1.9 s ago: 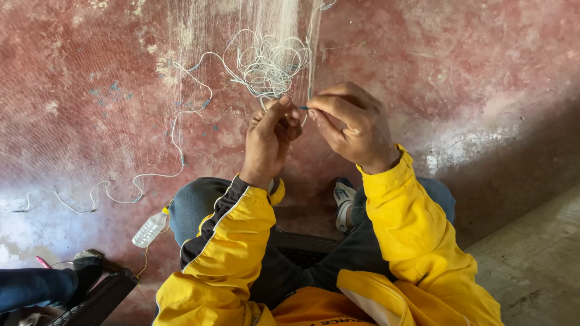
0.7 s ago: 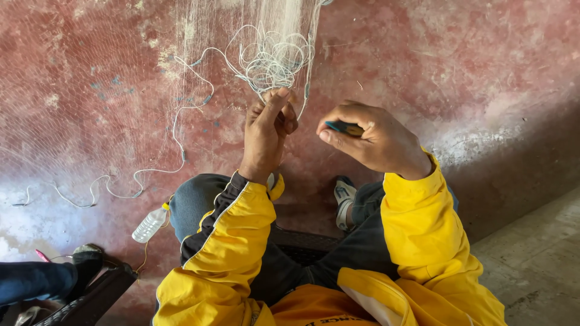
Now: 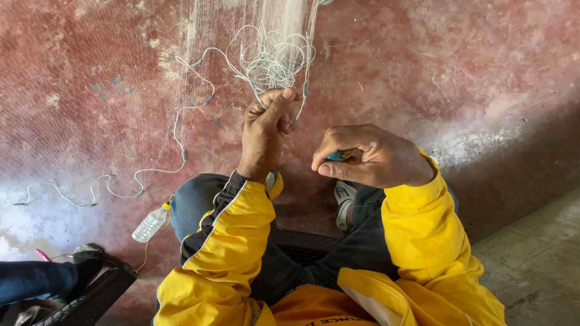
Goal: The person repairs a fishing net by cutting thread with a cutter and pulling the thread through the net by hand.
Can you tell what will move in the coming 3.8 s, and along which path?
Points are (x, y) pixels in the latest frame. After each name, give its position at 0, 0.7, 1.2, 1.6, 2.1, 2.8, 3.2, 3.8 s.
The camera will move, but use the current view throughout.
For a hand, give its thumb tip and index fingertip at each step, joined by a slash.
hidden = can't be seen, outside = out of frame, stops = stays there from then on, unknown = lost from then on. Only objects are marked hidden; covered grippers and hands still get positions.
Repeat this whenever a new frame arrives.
blue netting needle: (341, 156) (338, 170) (387, 161) (366, 147) (387, 128) (426, 128) (350, 196) (353, 231)
fishing net with white cord: (271, 62) (270, 62) (270, 62) (268, 62) (269, 60) (291, 91) (330, 133) (337, 141)
left hand: (287, 93)/(297, 99) (287, 93)/(294, 99) (297, 99)/(302, 104) (273, 91)/(287, 98) (260, 111)/(271, 111) (258, 174)/(267, 159) (285, 226)/(289, 202) (293, 229)/(301, 202)
right hand: (318, 167)/(311, 166) (316, 183)/(307, 184) (348, 183)/(341, 177) (335, 162)/(326, 159) (366, 139)/(357, 137) (453, 129)/(396, 119) (350, 192)/(351, 192) (352, 226)/(346, 228)

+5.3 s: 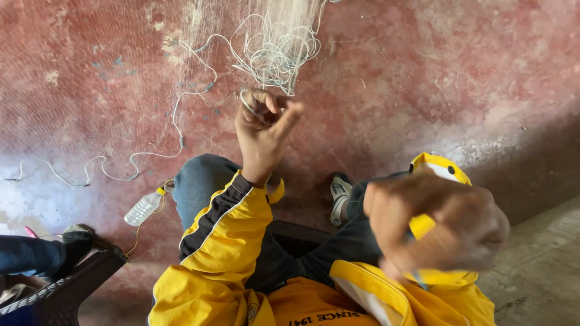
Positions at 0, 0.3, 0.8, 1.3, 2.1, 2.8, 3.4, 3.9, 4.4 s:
blue netting needle: (412, 254) (299, 111) (303, 98) (341, 100) (342, 81) (354, 69) (351, 63) (346, 69) (281, 136)
fishing net with white cord: (275, 56) (263, 59) (254, 61) (253, 61) (261, 60) stops
left hand: (299, 109)/(273, 115) (271, 96)/(259, 111) (275, 107)/(269, 109) (258, 109)/(260, 104) (265, 110)/(266, 108) (282, 112)/(277, 113) (283, 111)/(278, 114) (297, 122)/(283, 115) (246, 111)/(266, 115)
right hand: (403, 202)/(422, 204) (305, 112)/(296, 106) (301, 106)/(290, 95) (325, 112)/(324, 91) (336, 62)/(331, 66) (346, 45)/(335, 45) (344, 36)/(331, 36) (330, 73)/(309, 73) (292, 143)/(268, 134)

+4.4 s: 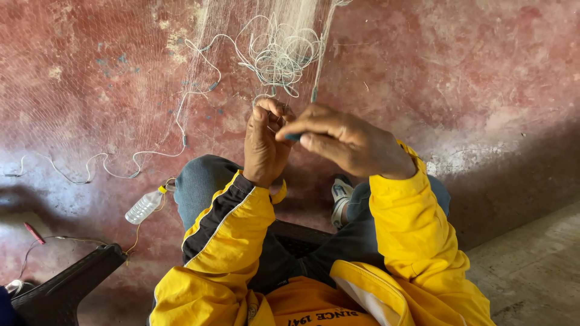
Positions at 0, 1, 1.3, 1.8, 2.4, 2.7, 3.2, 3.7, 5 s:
blue netting needle: (295, 137) (293, 110) (300, 146) (309, 104) (310, 111) (293, 108) (297, 149) (335, 97) (350, 113)
left hand: (258, 112)/(277, 116) (247, 100)/(274, 108) (249, 103)/(277, 106) (258, 110)/(275, 108) (254, 103)/(277, 107) (262, 100)/(281, 109) (271, 103)/(273, 104) (281, 112)/(271, 105) (296, 112)/(277, 108)
right hand: (305, 144)/(281, 135) (288, 119)/(277, 114) (299, 149)/(290, 140) (309, 102)/(305, 92) (300, 107)/(298, 100) (295, 111)/(288, 95) (294, 150)/(283, 141) (347, 93)/(340, 83) (328, 125)/(322, 123)

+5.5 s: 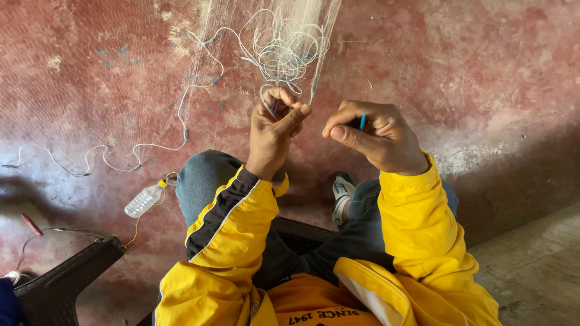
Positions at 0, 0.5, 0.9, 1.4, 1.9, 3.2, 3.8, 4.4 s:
blue netting needle: (362, 122) (346, 119) (357, 97) (363, 79) (355, 84) (401, 93) (303, 146) (319, 106)
fishing net with white cord: (283, 55) (289, 54) (293, 53) (297, 52) (297, 49) (300, 49) (307, 50) (295, 50)
left hand: (308, 107)/(291, 101) (273, 96)/(277, 95) (261, 96)/(271, 94) (290, 104)/(295, 104) (268, 105)/(273, 105) (297, 112)/(297, 112) (294, 104)/(294, 107) (287, 100)/(272, 109)
right hand: (333, 131)/(325, 132) (320, 123)/(315, 120) (340, 98)/(328, 86) (366, 84)/(351, 68) (353, 84)/(343, 73) (407, 99)/(400, 90) (308, 151)/(298, 141) (317, 103)/(310, 90)

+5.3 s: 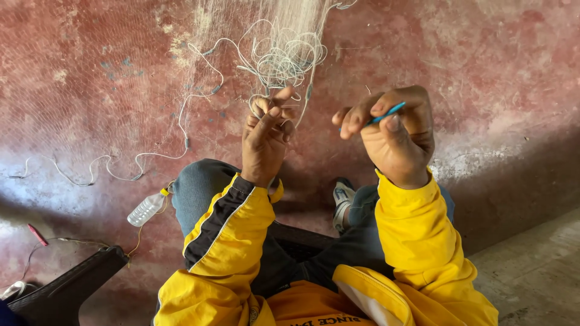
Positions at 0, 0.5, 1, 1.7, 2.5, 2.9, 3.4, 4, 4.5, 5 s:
blue netting needle: (384, 115) (301, 197) (302, 201) (288, 192) (306, 115) (305, 119) (352, 137) (331, 126) (342, 144) (328, 150)
left hand: (276, 110)/(269, 113) (276, 112)/(263, 116) (288, 110)/(261, 123) (296, 115)/(265, 120) (288, 120)/(274, 127) (289, 120)/(290, 128) (292, 116)/(284, 123) (293, 112)/(270, 126) (295, 109)/(268, 124) (299, 112)/(270, 124)
right hand: (391, 120)/(378, 115) (304, 199)/(290, 201) (307, 204)/(293, 215) (293, 196)/(279, 206) (308, 116)/(308, 107) (310, 122)/(301, 109) (351, 143)/(343, 136) (315, 128)/(311, 120) (319, 147)/(309, 144) (303, 151)/(292, 145)

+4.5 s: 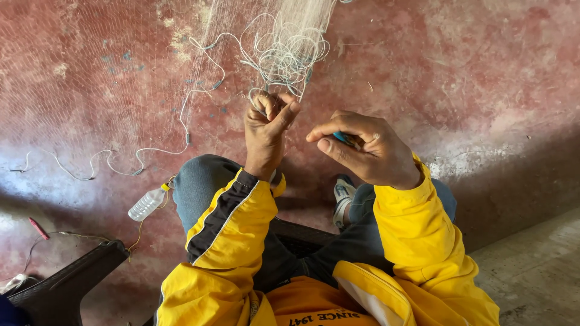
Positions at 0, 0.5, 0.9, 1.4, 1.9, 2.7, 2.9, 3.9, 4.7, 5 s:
blue netting needle: (343, 139) (329, 145) (308, 109) (307, 98) (310, 100) (315, 100) (312, 101) (324, 120) (313, 148) (320, 124)
fishing net with white cord: (284, 59) (280, 58) (281, 58) (279, 58) (278, 59) (283, 58) (281, 58) (277, 57) (276, 57) (268, 55)
left hand: (297, 104)/(270, 119) (300, 107)/(271, 119) (279, 93)/(271, 119) (286, 94)/(276, 119) (290, 95)/(279, 119) (292, 96)/(280, 120) (294, 98)/(281, 120) (286, 92)/(286, 92) (288, 91)/(283, 92) (258, 86)/(263, 88)
right hand: (320, 142)/(311, 138) (304, 146)/(294, 140) (316, 109)/(303, 101) (313, 97)/(301, 91) (308, 100)/(301, 88) (319, 99)/(313, 95) (309, 103)/(303, 86) (306, 121)/(303, 114) (288, 144)/(277, 140) (307, 136)/(300, 114)

